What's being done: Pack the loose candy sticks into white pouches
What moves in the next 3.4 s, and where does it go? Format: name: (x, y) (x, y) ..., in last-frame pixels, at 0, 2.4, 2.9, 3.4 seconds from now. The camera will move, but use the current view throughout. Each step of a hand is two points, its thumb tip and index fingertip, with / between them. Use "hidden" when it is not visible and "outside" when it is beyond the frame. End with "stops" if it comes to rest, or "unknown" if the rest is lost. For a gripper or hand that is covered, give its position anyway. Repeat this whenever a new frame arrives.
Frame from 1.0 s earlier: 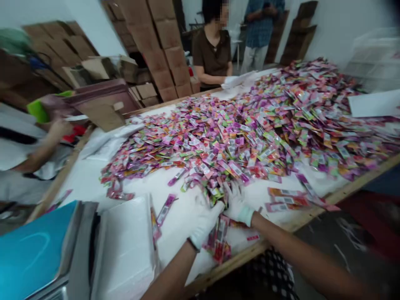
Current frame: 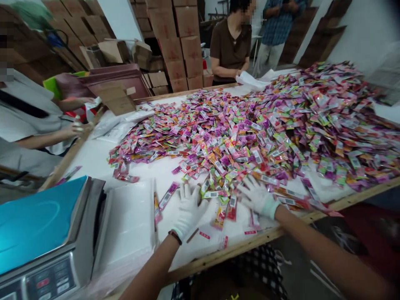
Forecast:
bunch of colorful candy stick packets: (220, 193) (215, 200) stops
right hand: (242, 199)/(237, 186) (240, 194)/(239, 183) (239, 195)/(239, 183) (250, 163)/(254, 159)

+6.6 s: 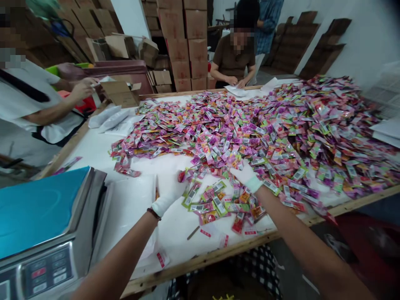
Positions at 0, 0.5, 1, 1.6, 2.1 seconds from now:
bunch of colorful candy stick packets: (216, 200) (212, 201) (231, 197) (233, 197) (257, 201)
left hand: (189, 180)/(187, 180) (193, 187)/(191, 187) (212, 174)/(214, 171) (211, 174)/(212, 170) (241, 190)/(234, 186)
right hand: (229, 169)/(231, 164) (218, 201)/(218, 195) (249, 177)/(250, 170) (252, 187)/(246, 183) unknown

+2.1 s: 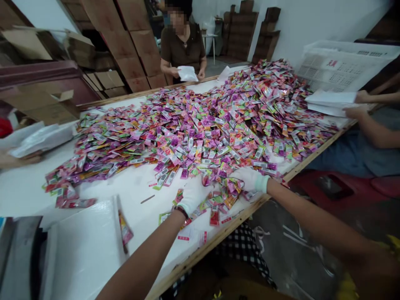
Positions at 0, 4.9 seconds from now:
bunch of colorful candy stick packets: (222, 193) (175, 215)
left hand: (211, 186)/(204, 184) (166, 214)/(170, 212)

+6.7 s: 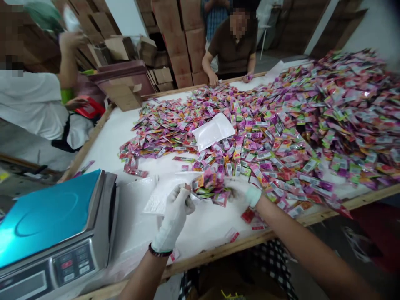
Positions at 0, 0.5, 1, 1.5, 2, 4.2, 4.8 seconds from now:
bunch of colorful candy stick packets: (211, 185) (206, 164) hidden hidden hidden hidden hidden
white pouch: (168, 192) (201, 183) (196, 160) (211, 201) (197, 191) (100, 136) (100, 136)
left hand: (193, 189)/(189, 195) (183, 166)/(181, 175) (168, 148)/(166, 155) (206, 190)/(206, 180) (222, 194)/(223, 185) (222, 176)/(220, 163) (205, 202)/(206, 187)
right hand: (220, 183)/(218, 185) (224, 154)/(234, 163) (221, 147)/(238, 154) (244, 213)/(238, 215) (221, 220)/(223, 221) (271, 174)/(284, 163) (252, 203)/(248, 188)

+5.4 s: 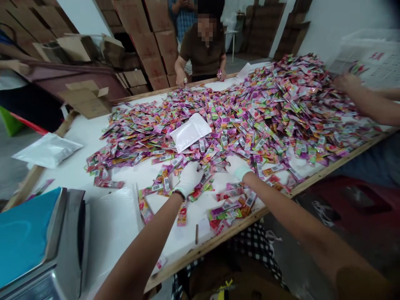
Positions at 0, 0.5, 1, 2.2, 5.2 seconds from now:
bunch of colorful candy stick packets: (228, 208) (226, 211) (228, 214) (228, 214) (239, 208)
left hand: (199, 171)/(200, 171) (207, 182)/(205, 181) (199, 169)/(194, 166) (188, 186)/(182, 183) (225, 211)/(226, 205)
right hand: (224, 165)/(226, 160) (227, 198)/(221, 192) (215, 172)/(217, 166) (206, 170)/(206, 163) unknown

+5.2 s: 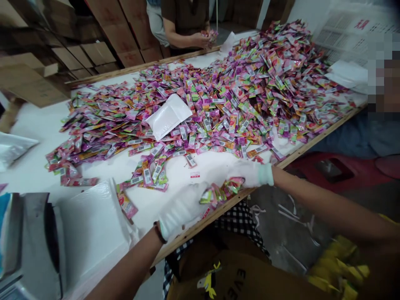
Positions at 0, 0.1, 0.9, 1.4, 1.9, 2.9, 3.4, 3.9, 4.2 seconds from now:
bunch of colorful candy stick packets: (222, 193) (224, 196) (210, 192) (194, 180) (194, 197) (208, 174) (201, 189) hidden hidden
white pouch: hidden hidden hidden (89, 236) (89, 236) (160, 183) (157, 185) (163, 170) (162, 166)
left hand: (208, 198)/(209, 191) (209, 202)/(213, 195) (201, 192)/(197, 183) (189, 184)/(192, 182) unknown

